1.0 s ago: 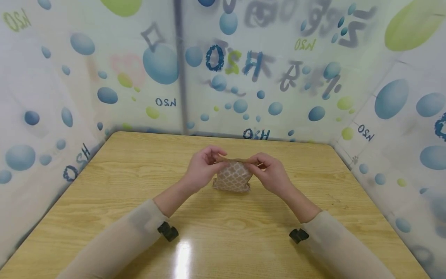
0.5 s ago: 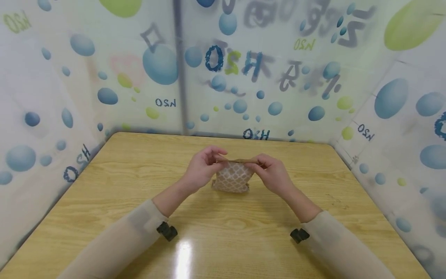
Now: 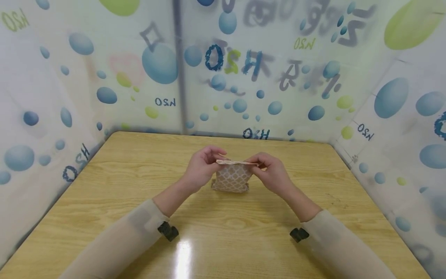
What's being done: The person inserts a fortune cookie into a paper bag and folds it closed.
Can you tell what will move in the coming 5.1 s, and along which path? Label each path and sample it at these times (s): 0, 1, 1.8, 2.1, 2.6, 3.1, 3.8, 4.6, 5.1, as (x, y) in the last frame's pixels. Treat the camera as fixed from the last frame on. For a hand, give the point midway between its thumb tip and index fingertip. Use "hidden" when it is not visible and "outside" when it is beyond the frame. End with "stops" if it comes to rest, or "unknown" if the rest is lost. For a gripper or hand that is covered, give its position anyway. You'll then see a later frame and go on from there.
brown patterned paper bag: (232, 177) (231, 179) (231, 181) (231, 181) (230, 185) (233, 188) stops
left hand: (222, 159) (227, 160) (230, 163) (229, 165) (227, 166) (226, 168) (223, 167) (227, 168) (219, 167)

